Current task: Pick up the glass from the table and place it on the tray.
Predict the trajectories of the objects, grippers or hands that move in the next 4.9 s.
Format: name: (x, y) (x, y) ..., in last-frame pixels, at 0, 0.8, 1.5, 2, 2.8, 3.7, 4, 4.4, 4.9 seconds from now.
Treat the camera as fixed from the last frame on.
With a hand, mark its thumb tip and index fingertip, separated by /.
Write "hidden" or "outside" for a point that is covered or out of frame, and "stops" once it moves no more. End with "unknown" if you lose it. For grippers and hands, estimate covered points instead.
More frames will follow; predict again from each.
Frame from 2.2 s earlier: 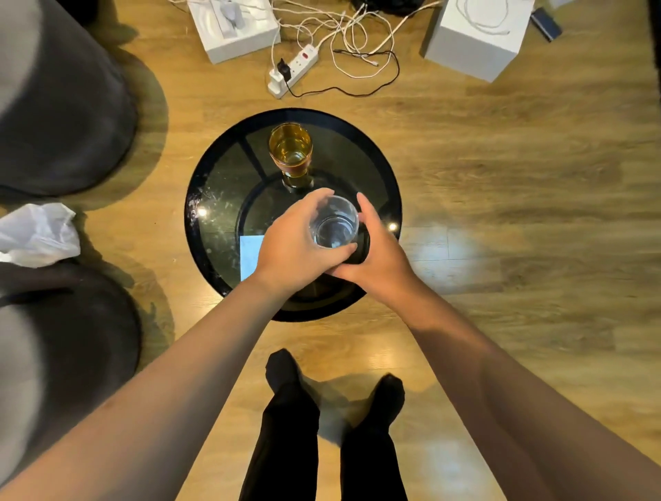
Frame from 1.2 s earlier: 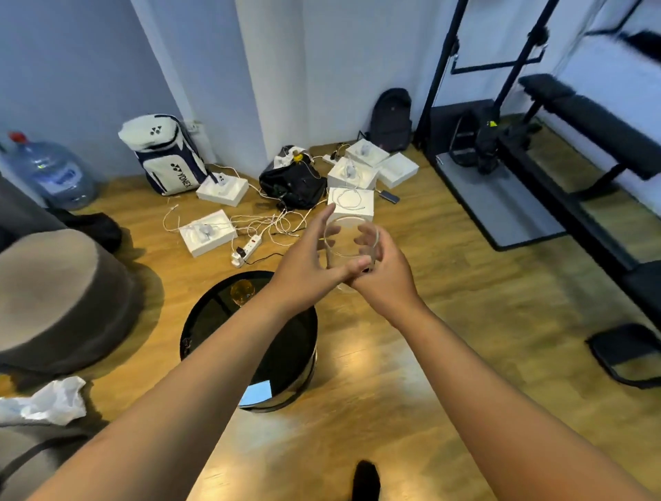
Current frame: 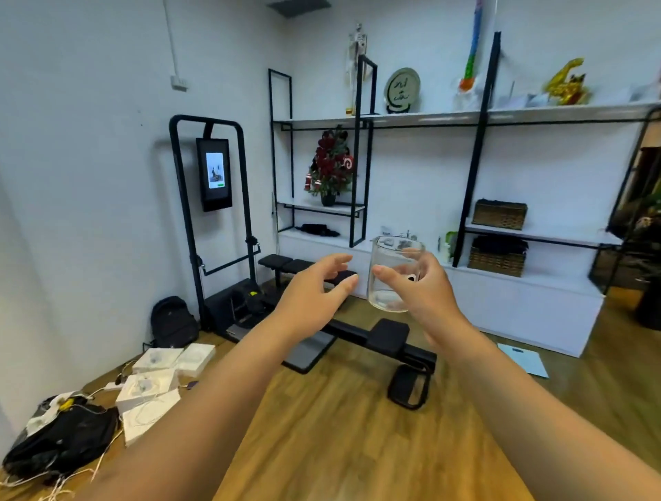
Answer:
clear glass with panda face: (395, 274) (602, 257) (563, 227) (573, 211) (571, 205) (523, 199) (520, 197) (508, 198) (476, 194)
left hand: (362, 276)/(358, 254) (558, 256)/(548, 233) (537, 237)/(528, 215) (548, 214)/(544, 200) (558, 211)/(552, 193) (509, 194)/(512, 190) (513, 189)/(514, 187) (510, 191)/(501, 188) (483, 190)/(473, 185)
right hand: (384, 265)/(407, 250) (590, 248)/(601, 239) (550, 220)/(570, 215) (563, 203)/(578, 201) (563, 201)/(573, 196) (517, 197)/(524, 193) (515, 196)/(519, 192) (505, 195)/(506, 192) (472, 199)/(474, 192)

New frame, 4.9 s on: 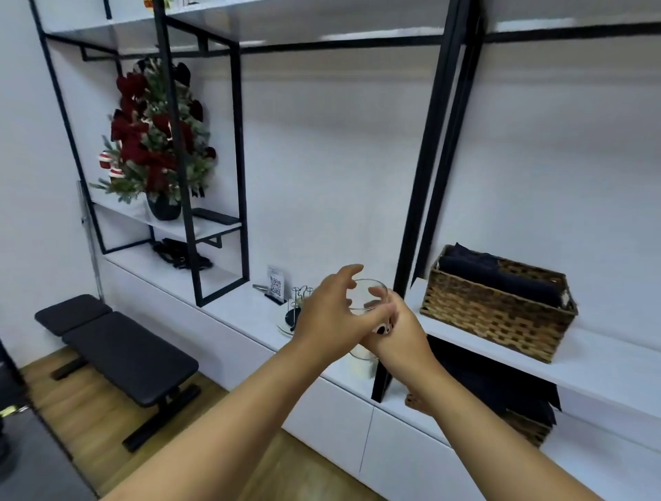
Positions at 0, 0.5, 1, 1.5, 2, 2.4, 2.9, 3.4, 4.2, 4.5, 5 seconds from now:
clear glass with panda face: (368, 310) (326, 248) (308, 221) (296, 222) (292, 239) (294, 261) (294, 281) (290, 289) (294, 301) (294, 305) (295, 310)
left hand: (395, 306)/(366, 263) (337, 228)/(320, 208) (309, 203)/(296, 196) (290, 215)/(286, 211) (288, 246)/(289, 232) (283, 272)/(283, 255) (291, 290)/(291, 276) (293, 294)/(291, 280) (295, 307)/(292, 300) (296, 310)/(292, 303) (297, 315)/(293, 306)
right hand: (350, 331)/(366, 292) (316, 248)/(332, 234) (317, 220)/(311, 224) (301, 220)/(302, 218) (293, 235)/(303, 229) (291, 265)/(299, 250) (289, 282)/(299, 270) (284, 295)/(296, 278) (288, 303)/(297, 293) (289, 307)/(298, 297) (291, 312)/(302, 303)

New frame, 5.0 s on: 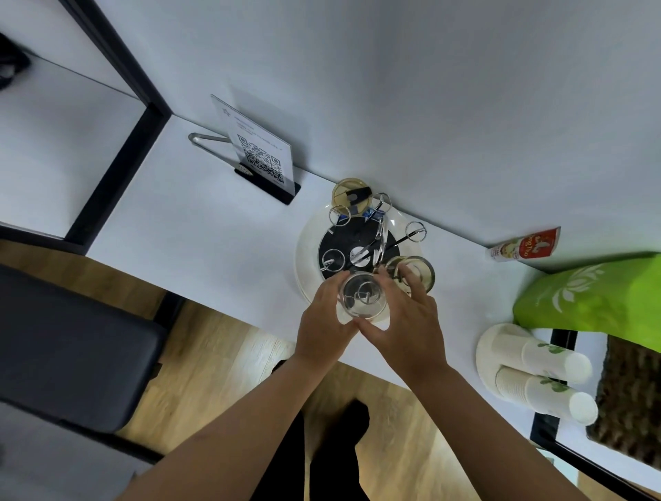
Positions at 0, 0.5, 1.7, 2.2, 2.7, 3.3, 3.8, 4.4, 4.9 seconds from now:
left hand: (372, 314)/(349, 274) (367, 323)/(340, 266) (362, 322)/(343, 273) (359, 327)/(341, 277) (360, 337)/(336, 278) (356, 332)/(351, 269) outside unknown
right hand: (357, 320)/(380, 277) (355, 318)/(376, 279) (354, 316)/(375, 275) (351, 321)/(375, 277) (355, 331)/(383, 282) (397, 344)/(429, 285) outside unknown

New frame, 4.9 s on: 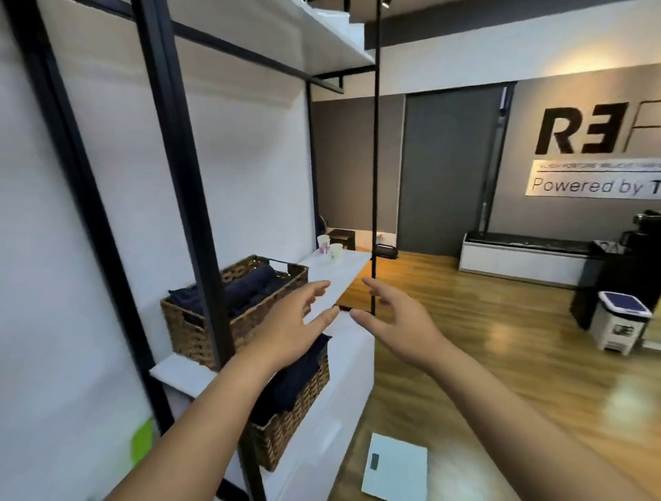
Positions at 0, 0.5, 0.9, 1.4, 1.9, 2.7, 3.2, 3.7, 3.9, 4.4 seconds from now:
left hand: (345, 308)/(339, 280) (483, 276)/(477, 252) (588, 254)/(581, 235) outside outside outside unknown
right hand: (357, 307)/(368, 272) (503, 276)/(513, 250) (628, 255)/(640, 236) outside outside outside unknown

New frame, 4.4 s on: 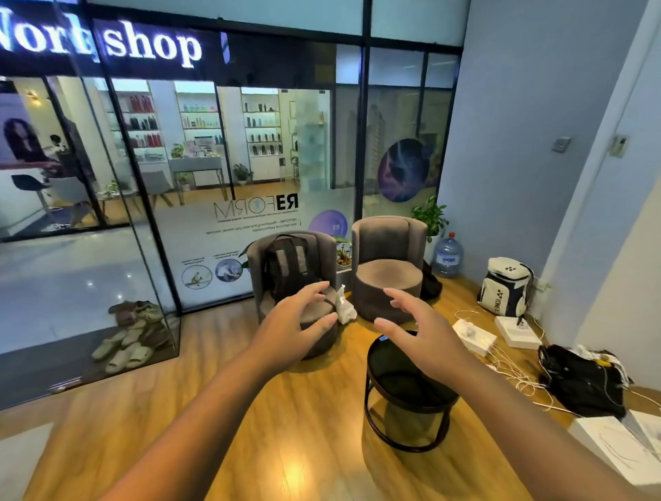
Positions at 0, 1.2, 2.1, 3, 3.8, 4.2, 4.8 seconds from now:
amber glass: (433, 350) (433, 350) (433, 350) (433, 350) (436, 349) (448, 334) (488, 278)
left hand: (334, 313)/(329, 280) (385, 238)/(387, 225) (444, 274)/(445, 260) (439, 338)/(446, 320) (437, 350)/(442, 333) (449, 332)/(457, 316) (484, 273)/(498, 260)
right hand: (377, 316)/(386, 284) (411, 250)/(429, 234) (450, 277)/(468, 267) (439, 329)/(458, 326) (434, 342)/(453, 340) (436, 329)/(456, 329) (474, 275)/(498, 275)

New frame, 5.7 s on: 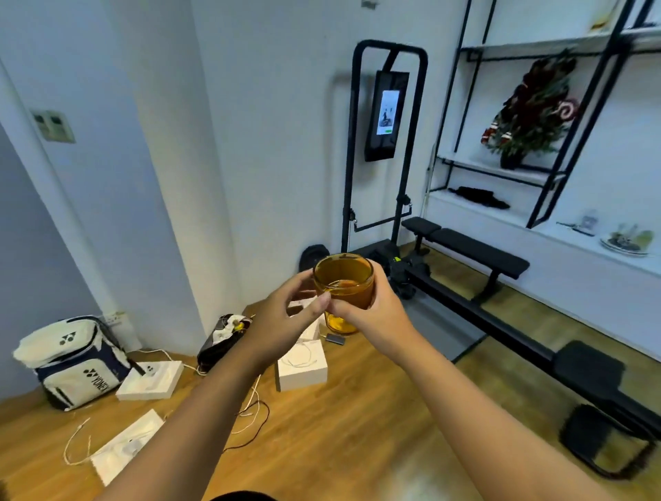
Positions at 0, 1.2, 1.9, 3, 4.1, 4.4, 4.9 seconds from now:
amber glass: (344, 290) hidden hidden hidden outside outside outside
left hand: (325, 292)/(321, 266) outside outside unknown

